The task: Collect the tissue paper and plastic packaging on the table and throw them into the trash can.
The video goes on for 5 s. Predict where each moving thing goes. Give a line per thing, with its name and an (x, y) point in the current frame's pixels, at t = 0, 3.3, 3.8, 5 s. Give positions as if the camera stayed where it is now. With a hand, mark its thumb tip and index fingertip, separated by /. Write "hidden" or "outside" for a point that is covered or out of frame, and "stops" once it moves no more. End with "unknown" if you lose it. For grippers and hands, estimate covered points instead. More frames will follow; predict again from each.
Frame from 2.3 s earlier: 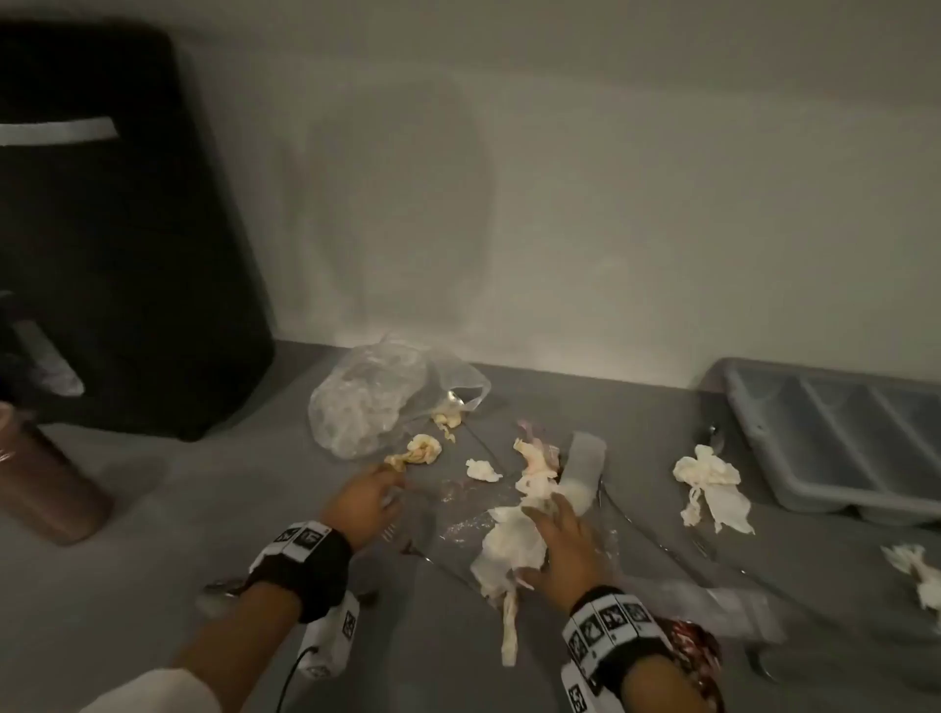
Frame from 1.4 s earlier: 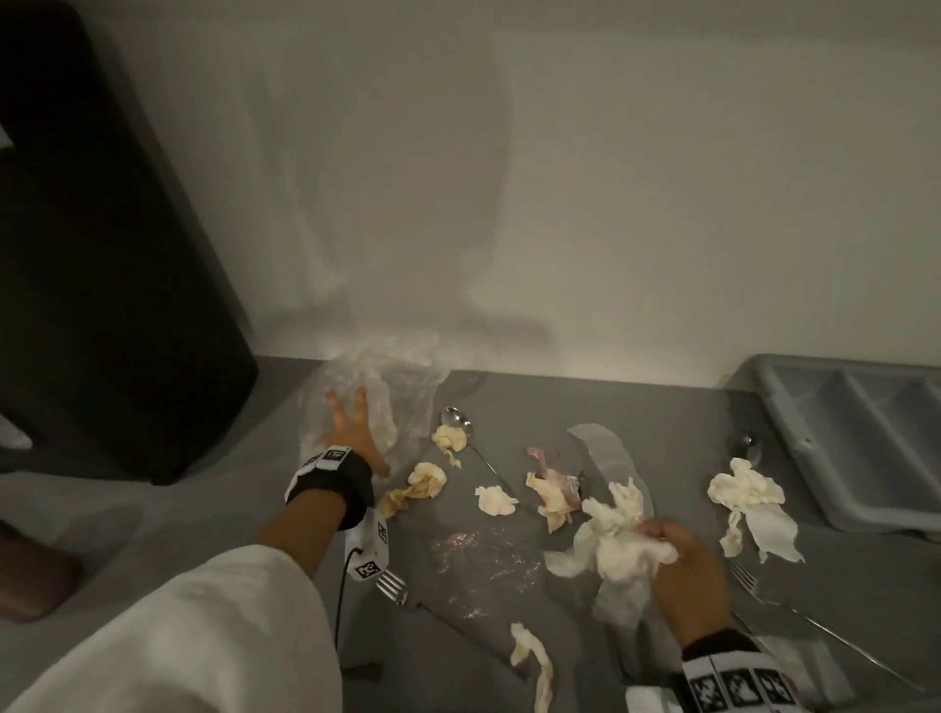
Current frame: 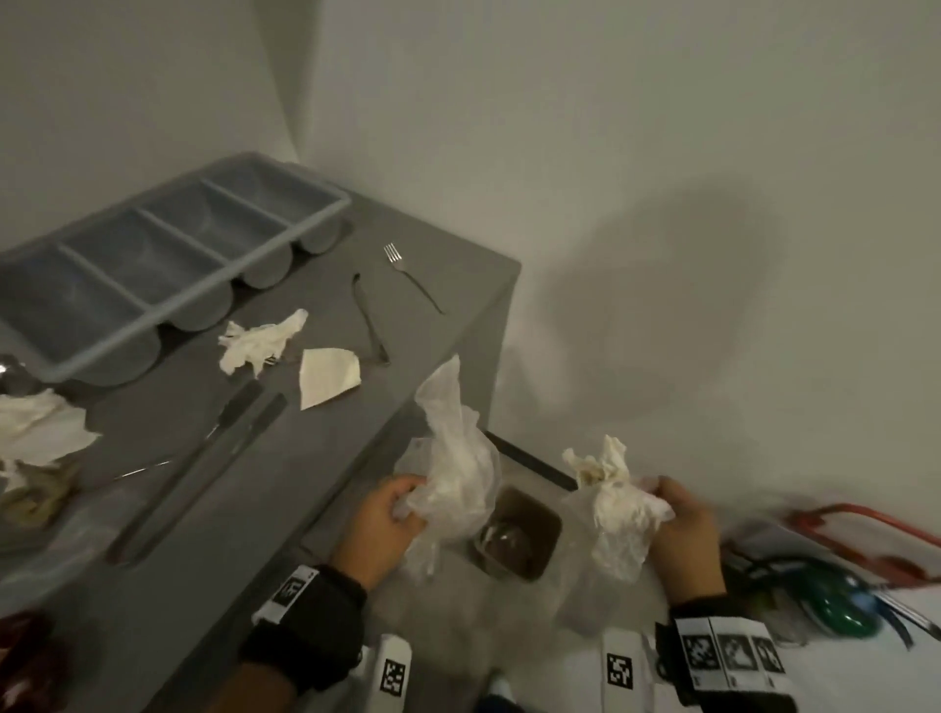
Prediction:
left hand: (430, 505)/(437, 490) outside outside outside
right hand: (629, 507)/(628, 507) outside outside outside

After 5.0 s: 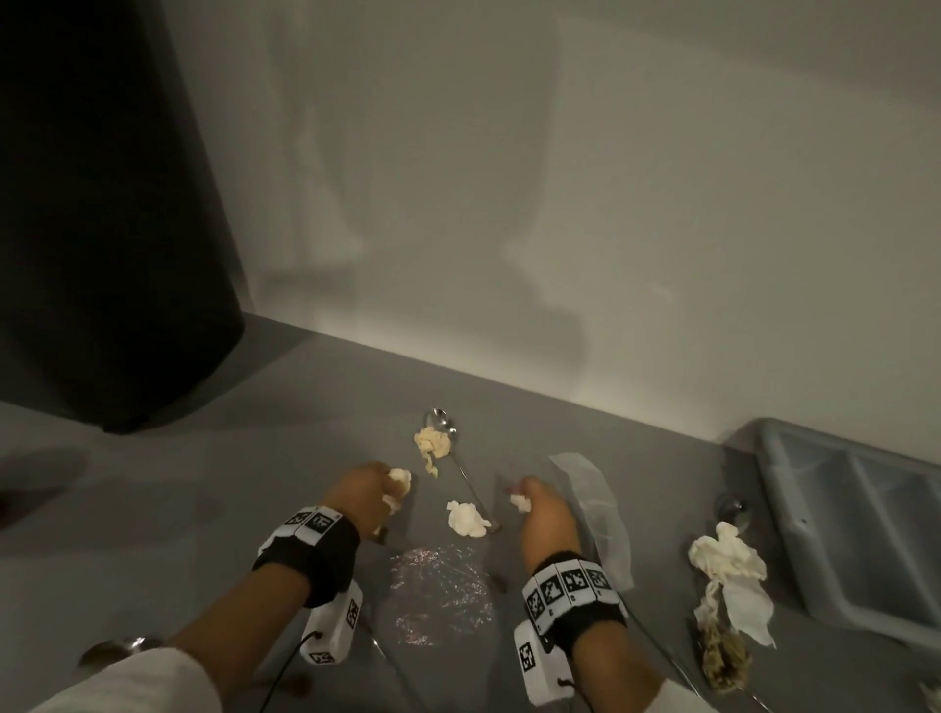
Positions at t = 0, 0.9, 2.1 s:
small yellowish tissue wad: (431, 444) (449, 451) (459, 643)
pink-stained crumpled tissue: (520, 501) (560, 535) (607, 654)
clear crinkled plastic film: (440, 592) (440, 592) (465, 613)
left hand: (392, 506)/(396, 490) (440, 457)/(454, 449) (452, 648)/(465, 626)
right hand: (514, 498)/(505, 513) (553, 543)/(545, 507) (592, 662)/(594, 616)

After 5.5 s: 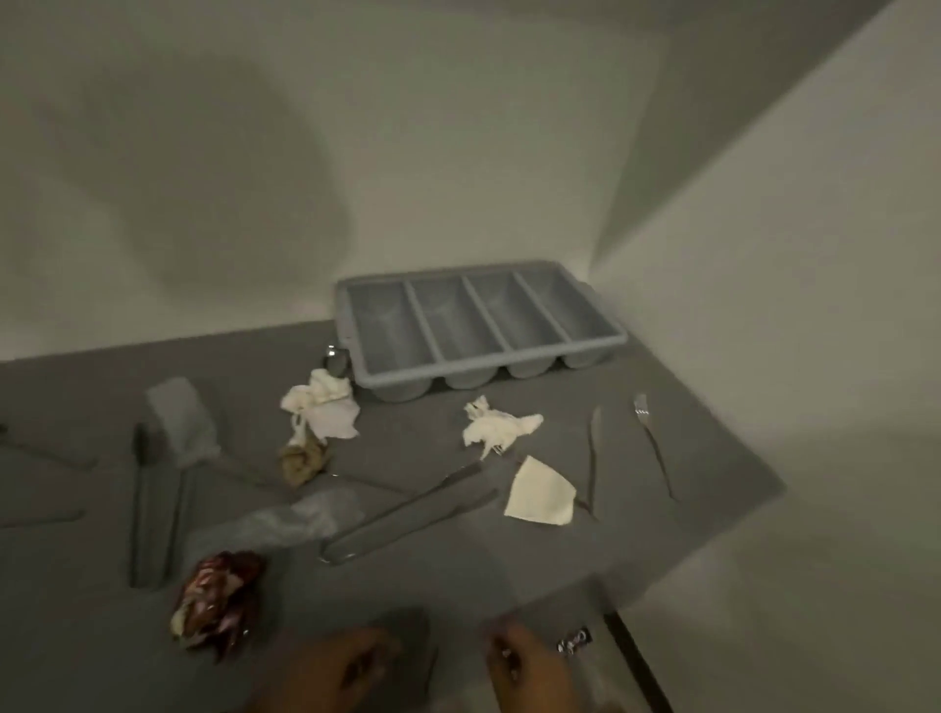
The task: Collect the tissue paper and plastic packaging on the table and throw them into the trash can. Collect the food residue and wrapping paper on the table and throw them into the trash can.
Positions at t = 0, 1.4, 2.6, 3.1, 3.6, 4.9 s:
translucent plastic strip: (184, 419) (175, 405) (252, 477) hidden hidden hidden
translucent plastic sleeve: (276, 525) (276, 525) (285, 513) (402, 428) outside outside
white and brown tissue bunch: (315, 420) (335, 386) (368, 467) (543, 565) outside outside
left hand: (389, 679)/(407, 692) (177, 431)/(205, 401) (246, 514)/(256, 509) (402, 478)/(389, 466) outside unknown
right hand: (480, 635)/(469, 656) (323, 399)/(304, 380) (360, 484)/(315, 449) (529, 577)/(514, 542) outside outside

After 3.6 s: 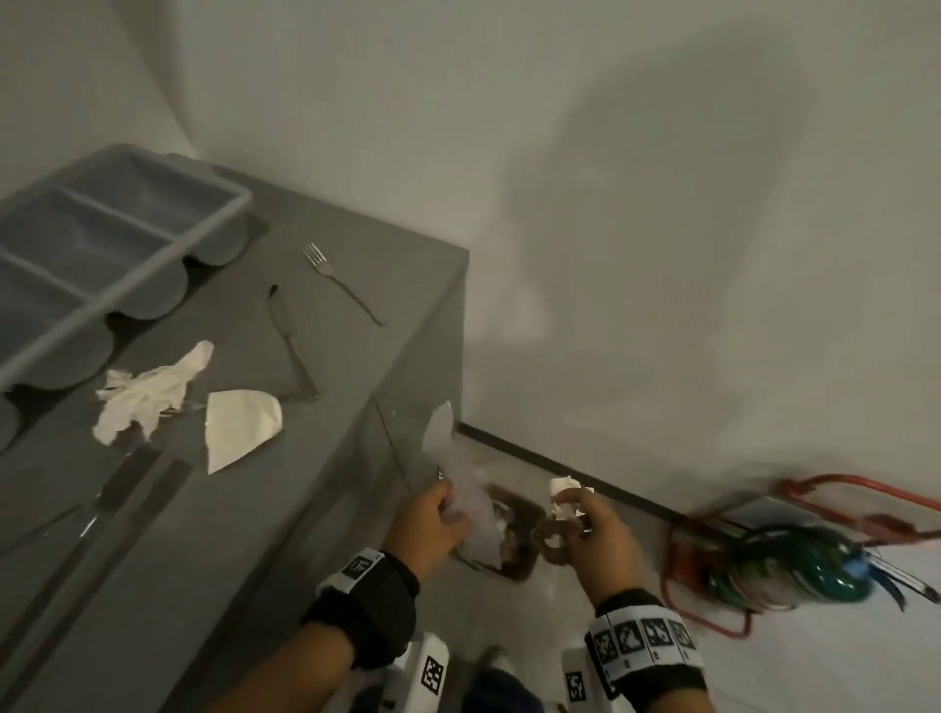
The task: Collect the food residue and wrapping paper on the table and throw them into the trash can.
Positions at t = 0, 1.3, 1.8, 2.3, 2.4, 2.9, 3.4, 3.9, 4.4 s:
translucent plastic sleeve: (460, 485) (529, 521) (529, 521) hidden hidden hidden hidden hidden hidden
white and brown tissue bunch: (563, 515) (491, 513) (483, 504) hidden hidden hidden hidden hidden hidden
crumpled red snack wrapper: outside outside outside outside outside outside outside outside (85, 516)
crumpled white tissue: (148, 394) (148, 394) (148, 394) (148, 394) (148, 394) (148, 394) (125, 389) (167, 389) (212, 306)
right hand: (561, 520)/(545, 506) (484, 523)/(486, 510) (466, 583)/(462, 578) (295, 598)/(247, 620) (246, 627)/(172, 665) outside (61, 426)/(51, 372) (95, 402)/(128, 391) (177, 316)/(179, 313)

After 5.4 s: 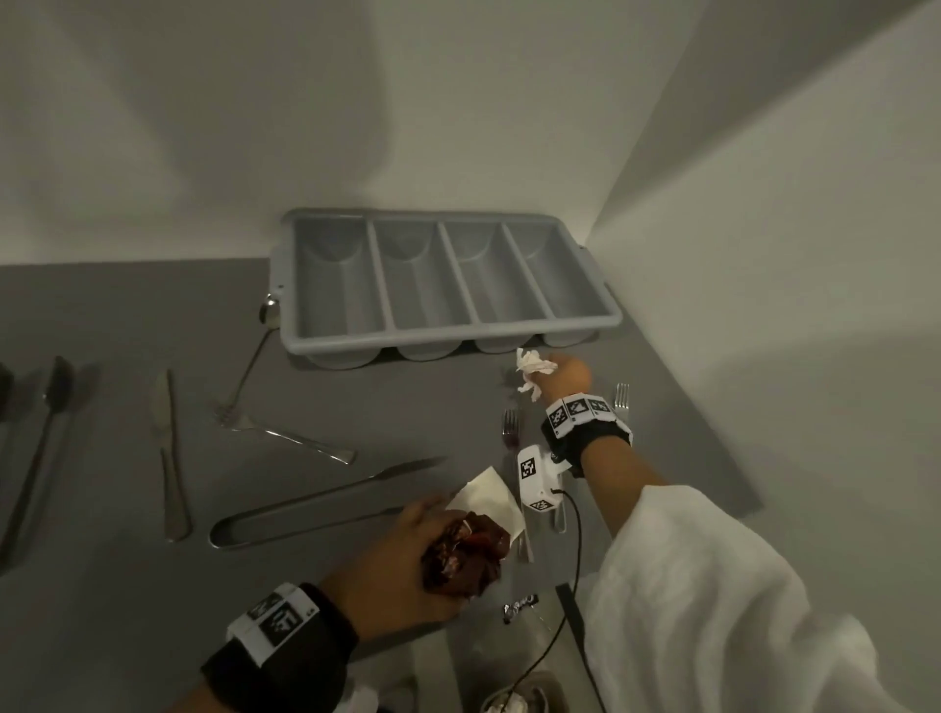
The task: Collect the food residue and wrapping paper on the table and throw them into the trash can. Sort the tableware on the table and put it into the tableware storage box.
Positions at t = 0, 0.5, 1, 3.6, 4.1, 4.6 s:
crumpled red snack wrapper: (466, 554) (519, 553) (530, 546) outside hidden hidden
crumpled white tissue: (532, 370) (596, 501) (609, 554) (561, 710) hidden hidden
flat cream paper piece: (491, 501) (496, 482) (526, 494) hidden hidden hidden
left hand: (471, 612)/(489, 527) (520, 594)/(522, 522) (521, 572)/(538, 517) unknown
right hand: (530, 378)/(528, 389) (597, 503)/(601, 500) (617, 562)/(618, 556) unknown

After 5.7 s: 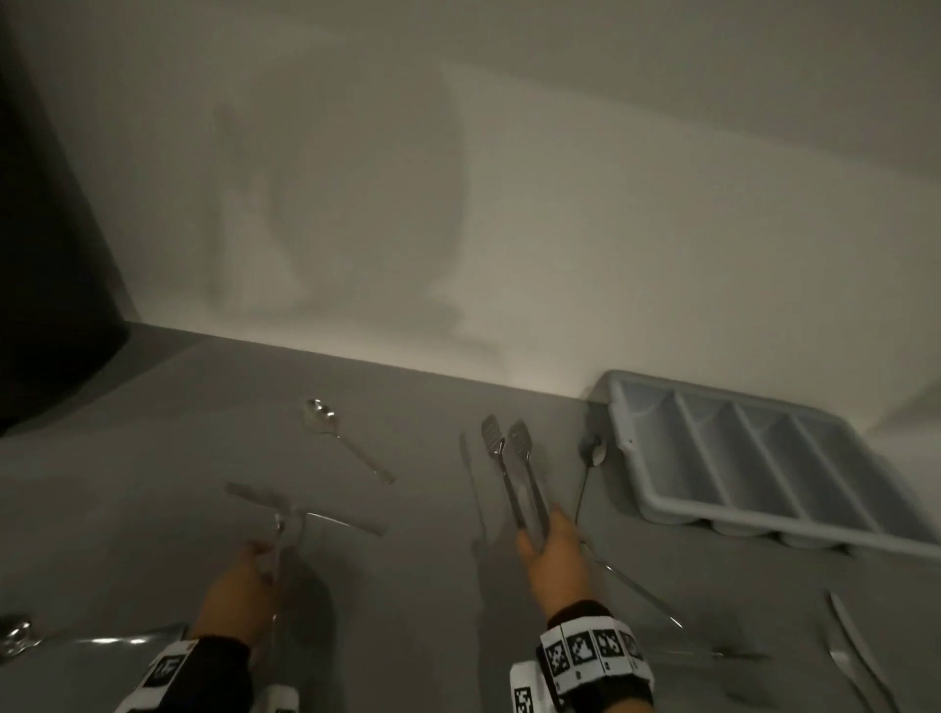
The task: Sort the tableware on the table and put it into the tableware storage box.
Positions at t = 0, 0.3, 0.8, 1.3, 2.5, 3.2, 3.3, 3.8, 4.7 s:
short metal tongs: (518, 478) (666, 446) (656, 438) (666, 441) (666, 441) (666, 441) hidden hidden hidden
long metal serving tongs: (706, 665) (706, 665) hidden hidden (714, 679) (740, 502) (726, 451) (650, 432) (670, 453)
metal fork: (278, 566) (385, 499) (647, 504) (754, 471) (713, 469) stops
metal fork: (853, 673) (853, 673) (849, 653) (845, 634) (797, 464) (706, 469) stops
metal fork: outside outside outside outside outside outside outside outside (741, 453)
left hand: (287, 589)/(272, 563) (385, 520)/(386, 500) (644, 522)/(687, 493) (768, 483)/(761, 479) (686, 702)/(666, 626) (748, 550)/(745, 525) (735, 489)/(721, 465) (667, 469)/(646, 454) (624, 572)/(650, 565)
right hand: (518, 533)/(537, 504) (671, 489)/(692, 478) (657, 468)/(666, 466) (853, 617)/(837, 595) (837, 489)/(822, 478) (801, 492)/(784, 477) (847, 524)/(830, 508) outside (770, 469)/(752, 462)

